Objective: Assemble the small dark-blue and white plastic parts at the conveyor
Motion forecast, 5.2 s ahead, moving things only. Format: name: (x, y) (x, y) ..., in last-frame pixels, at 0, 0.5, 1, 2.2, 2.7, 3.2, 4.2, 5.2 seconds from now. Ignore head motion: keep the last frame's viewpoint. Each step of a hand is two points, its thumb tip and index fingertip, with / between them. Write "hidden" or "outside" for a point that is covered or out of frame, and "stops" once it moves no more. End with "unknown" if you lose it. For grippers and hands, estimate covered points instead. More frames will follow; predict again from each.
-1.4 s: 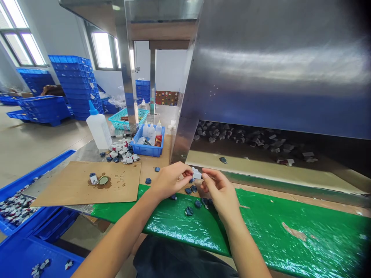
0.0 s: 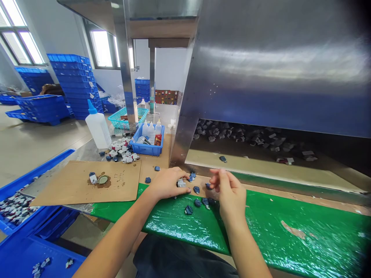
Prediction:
white and red plastic part: (181, 183) (180, 185) (180, 184) (188, 177) (190, 178) (190, 177) (183, 181) (187, 174)
left hand: (191, 190)/(190, 180) (186, 177)/(188, 176) (185, 191)/(188, 181) (187, 183)/(201, 163) (191, 184)/(200, 169) (193, 183)/(196, 173) (189, 184)/(189, 179) (185, 177)/(193, 165)
right hand: (219, 169)/(210, 171) (235, 168)/(224, 171) (223, 167)/(214, 172) (190, 180)/(188, 179) (195, 179)/(194, 189) (194, 179)/(195, 190) (189, 182)/(189, 182) (192, 181)/(190, 180)

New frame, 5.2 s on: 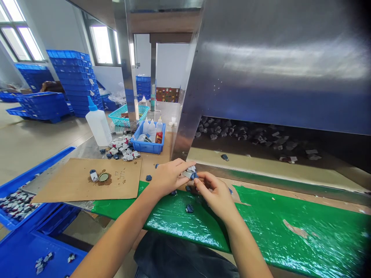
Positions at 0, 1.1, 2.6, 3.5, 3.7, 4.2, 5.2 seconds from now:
white and red plastic part: (188, 172) (187, 171) (192, 172) (189, 177) (189, 179) stops
left hand: (187, 175)/(195, 164) (191, 177)/(191, 164) (188, 176)/(194, 169) (189, 181)/(192, 173) (189, 184)/(191, 175) stops
right hand: (194, 179)/(192, 179) (196, 176)/(194, 171) (198, 175)/(195, 173) (258, 167)/(216, 154) (259, 168)/(219, 162) (255, 168)/(225, 167) (250, 171)/(238, 180)

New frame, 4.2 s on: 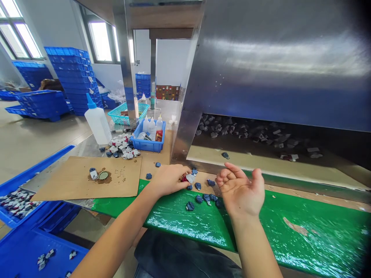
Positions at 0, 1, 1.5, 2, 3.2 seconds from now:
right hand: (257, 166)/(226, 165) (251, 169)/(239, 178) (249, 170)/(241, 180) (250, 173)/(245, 182) (248, 170)/(239, 177)

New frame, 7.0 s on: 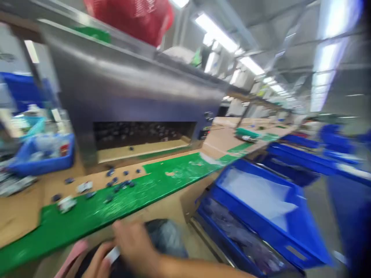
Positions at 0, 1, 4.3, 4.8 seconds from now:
white and red plastic part: (113, 254) (100, 254) hidden hidden
left hand: (135, 235)/(134, 220) (108, 253)/(106, 248) unknown
right hand: (121, 219)/(126, 245) (100, 212)/(113, 237) unknown

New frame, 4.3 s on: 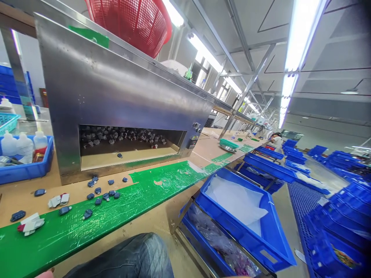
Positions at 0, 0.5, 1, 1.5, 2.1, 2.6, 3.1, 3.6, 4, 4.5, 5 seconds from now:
small dark-blue plastic piece: hidden hidden hidden outside outside (58, 276) outside outside outside outside outside

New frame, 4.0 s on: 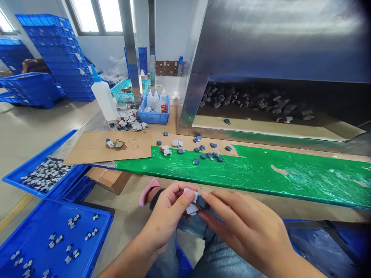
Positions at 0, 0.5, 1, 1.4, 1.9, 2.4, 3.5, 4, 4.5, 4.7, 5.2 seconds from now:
white and red plastic part: (191, 201) (195, 197) (196, 217) (191, 203) (190, 215) (191, 227) (189, 250) (179, 228) (171, 209) (190, 208) (184, 163)
small dark-blue plastic piece: (202, 201) (209, 204) (206, 221) (203, 218) (201, 214) (199, 213) (200, 231) (213, 219) (226, 208) (227, 197) (219, 172)
left hand: (197, 187)/(197, 192) (202, 196)/(200, 191) (202, 222)/(204, 213) (193, 203)/(198, 198) (193, 198)/(194, 206) (193, 231)/(189, 217) (201, 259)/(185, 239) unknown
right hand: (207, 210)/(203, 197) (205, 191)/(215, 216) (199, 203)/(206, 230) (193, 202)/(198, 231) (194, 215)/(200, 230) (191, 214)/(201, 228) (186, 234)/(204, 261) (136, 169)/(137, 189) (229, 200)/(213, 211) (222, 193)/(207, 189) (217, 173)/(217, 161)

